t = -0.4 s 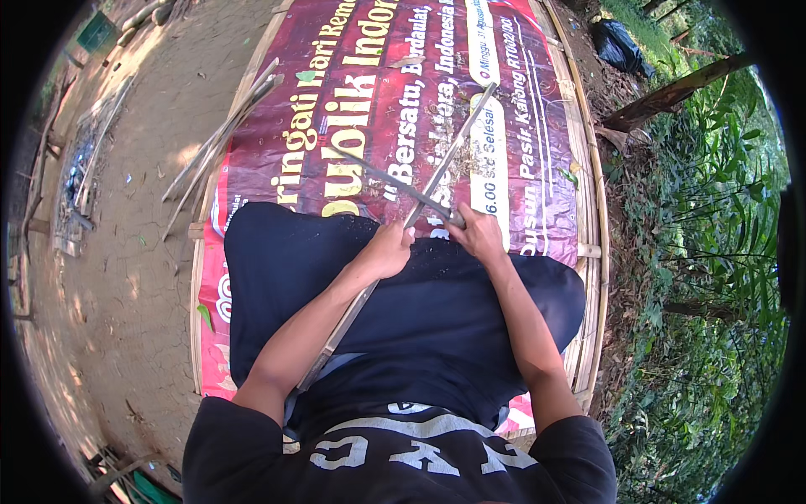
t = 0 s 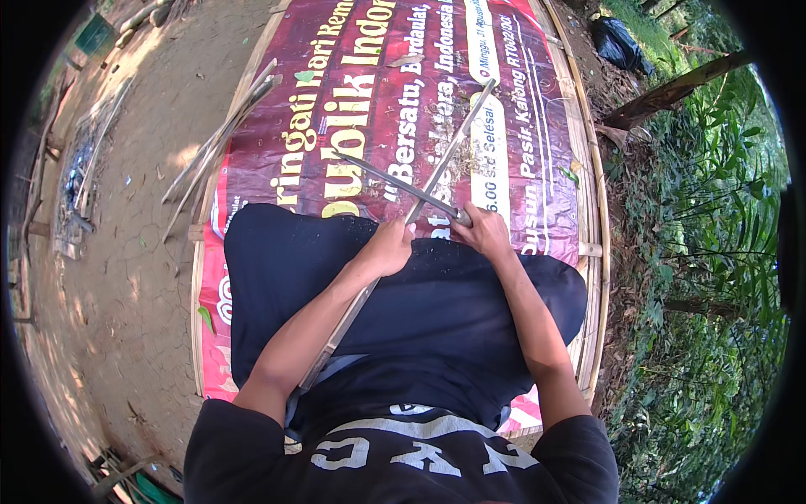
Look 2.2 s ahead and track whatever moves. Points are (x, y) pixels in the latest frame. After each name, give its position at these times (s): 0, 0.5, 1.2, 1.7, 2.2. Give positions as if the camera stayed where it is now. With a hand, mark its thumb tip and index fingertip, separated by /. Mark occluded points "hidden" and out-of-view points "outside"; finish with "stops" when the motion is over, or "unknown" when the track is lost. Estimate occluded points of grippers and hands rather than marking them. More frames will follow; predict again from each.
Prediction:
machete: (408, 189) (445, 163) (461, 171) (398, 193) (416, 185)
left hand: (410, 224)/(404, 231) (415, 227)/(409, 237) (412, 230)/(410, 247) (409, 217)/(415, 238) (410, 219)/(414, 239)
right hand: (449, 223)/(465, 215) (466, 205)/(483, 202) (470, 203)/(487, 205) (444, 229)/(465, 224) (451, 216)/(468, 211)

